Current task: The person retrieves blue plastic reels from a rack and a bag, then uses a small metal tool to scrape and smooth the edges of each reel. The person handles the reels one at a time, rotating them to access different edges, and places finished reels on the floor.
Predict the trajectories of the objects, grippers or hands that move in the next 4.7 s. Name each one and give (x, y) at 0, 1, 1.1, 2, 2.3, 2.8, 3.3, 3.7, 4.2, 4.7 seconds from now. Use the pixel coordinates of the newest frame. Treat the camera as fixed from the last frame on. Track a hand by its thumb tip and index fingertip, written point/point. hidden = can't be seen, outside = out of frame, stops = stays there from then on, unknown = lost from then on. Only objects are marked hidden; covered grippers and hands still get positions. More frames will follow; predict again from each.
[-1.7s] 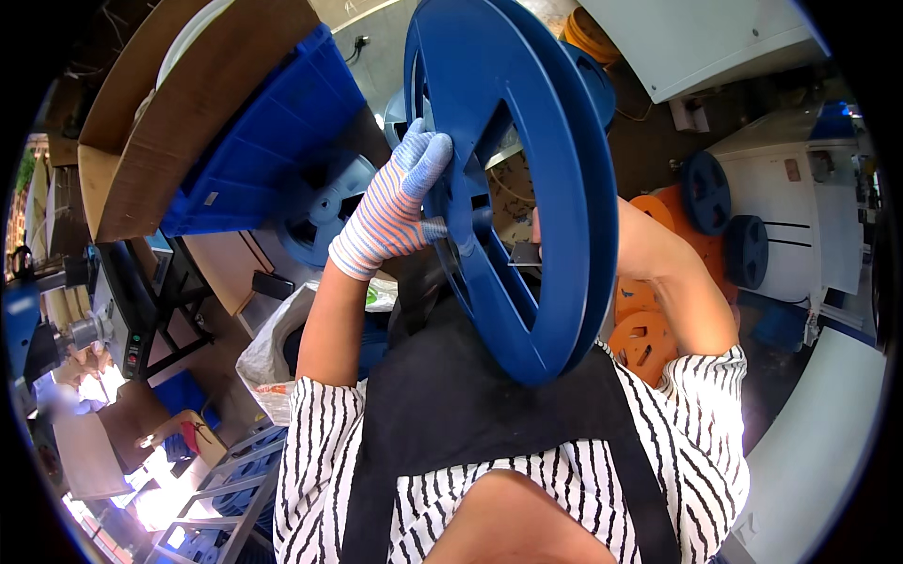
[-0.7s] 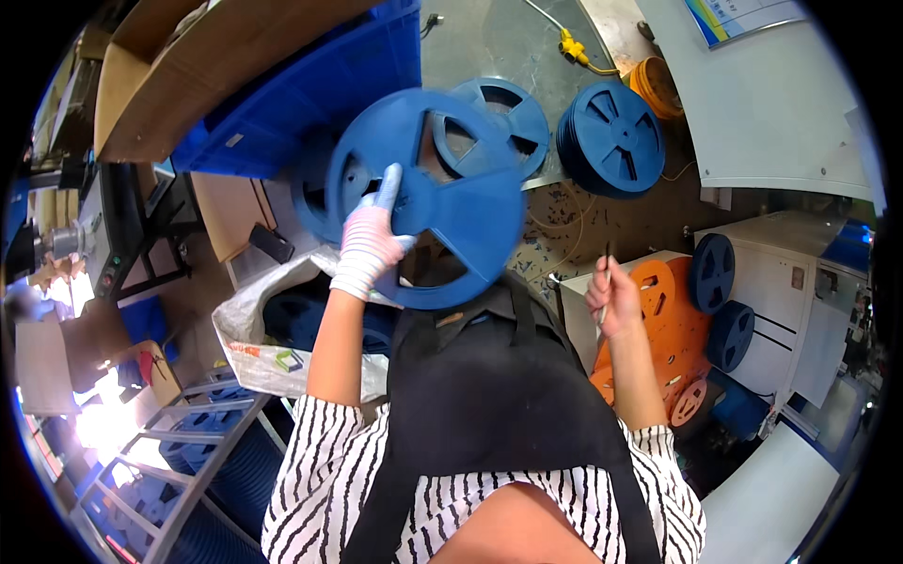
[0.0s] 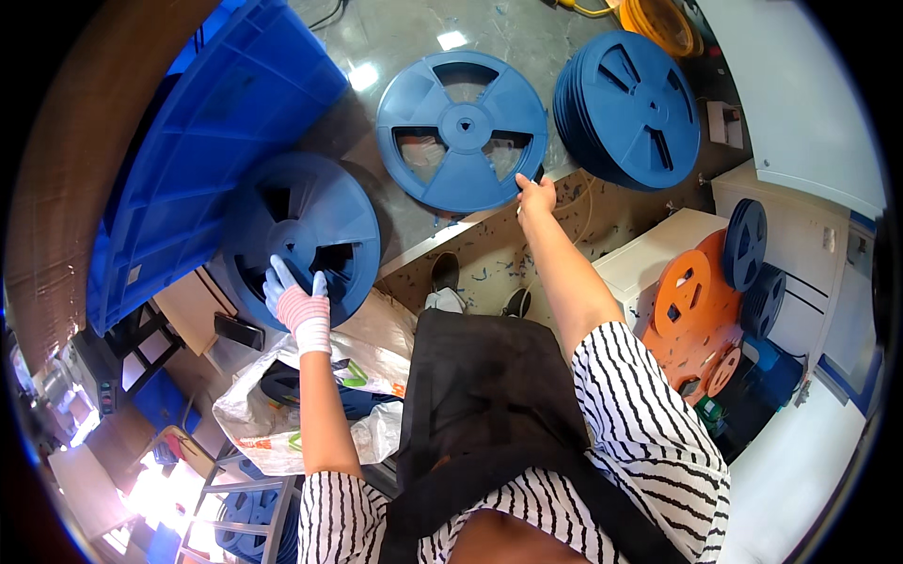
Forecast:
blue plastic reel: (301, 240) (268, 450) stops
blue plastic reel: (463, 130) (571, 466) (565, 525) (511, 563) outside outside outside outside outside outside
small metal scraping blade: (536, 180) (666, 459) (612, 482) (586, 520) (567, 532) (571, 526) (669, 472) (586, 478) (596, 476) (668, 516)
left hand: (319, 275)/(274, 254) (585, 465)/(582, 321) (597, 528)/(600, 375) (597, 562)/(602, 402) outside/(597, 412) outside/(591, 422) outside/(551, 523) outside/(543, 553) outside/(551, 557) (545, 471)/(551, 359)
right hand: (516, 172)/(530, 177) (677, 481)/(650, 451) (623, 493)/(626, 461) (600, 524)/(623, 506) (582, 530)/(611, 518) (586, 529)/(611, 509) (675, 476)/(688, 471) (625, 460)/(635, 470) (625, 464)/(647, 468) (677, 525)/(655, 513)

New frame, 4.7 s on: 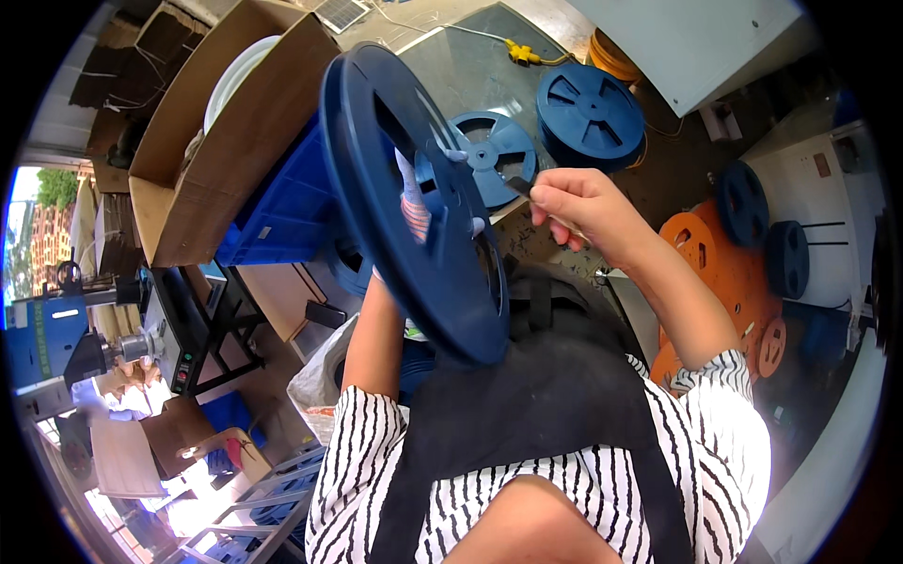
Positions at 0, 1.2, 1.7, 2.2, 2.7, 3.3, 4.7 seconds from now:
blue plastic reel: (416, 204) (388, 224) (354, 249) (371, 246) (377, 247) (358, 261) (358, 261)
blue plastic reel: (487, 158) (487, 158) (487, 158) (487, 158) (481, 167) (499, 156) (438, 230)
small metal scraping blade: (518, 186) (608, 194) (607, 203) (557, 202) (542, 194) (590, 205) (535, 311)
left hand: (477, 220)/(453, 154) (455, 249)/(441, 197) (359, 273)/(413, 235) (386, 271)/(341, 253) (387, 269)/(354, 248) (506, 164)/(452, 160) (504, 241)/(514, 190)
right hand: (530, 193)/(540, 219) (609, 181)/(610, 216) (605, 189)/(599, 202) (537, 209)/(544, 204) (524, 193)/(532, 194) (565, 211)/(569, 211) (549, 333)/(556, 323)

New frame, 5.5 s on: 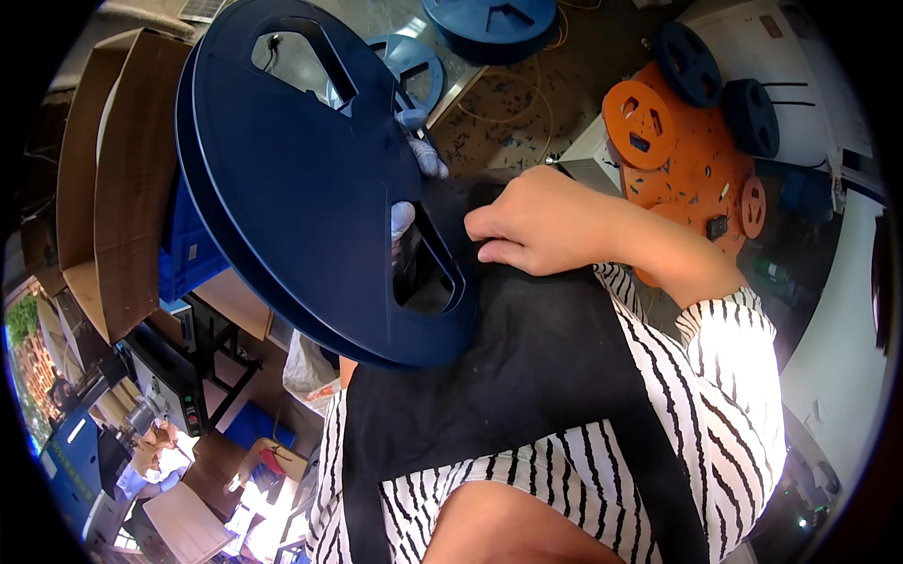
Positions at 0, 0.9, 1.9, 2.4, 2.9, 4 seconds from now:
blue plastic reel: (332, 183) (307, 180) (275, 181) (392, 143) (426, 147) (288, 215)
small metal scraping blade: (470, 243) (416, 147) (439, 121) (398, 187) (485, 212) (539, 91)
left hand: (412, 211)/(414, 117) (274, 225)/(367, 165) (277, 239)/(340, 141) (393, 166)/(339, 96) (394, 160)/(374, 113) (285, 252)/(320, 169)
right hand: (487, 258)/(492, 240) (462, 140)/(451, 133) (468, 123)/(469, 115) (399, 166)/(435, 179) (484, 204)/(503, 211) (541, 82)/(537, 100)

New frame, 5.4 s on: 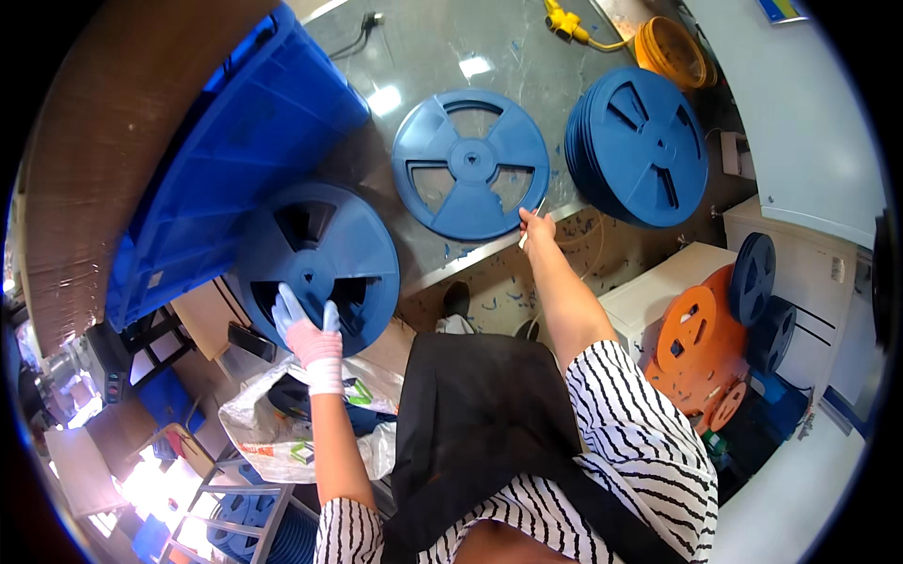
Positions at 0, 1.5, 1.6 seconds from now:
blue plastic reel: (313, 271) outside outside
blue plastic reel: (471, 164) (504, 550) (506, 551)
small metal scraping blade: (536, 214) (555, 532) (555, 532)
left hand: (331, 305)/(282, 282) outside/(582, 475) outside/(583, 475)
right hand: (517, 207)/(530, 209) (571, 539)/(593, 525) (570, 540)/(589, 527)

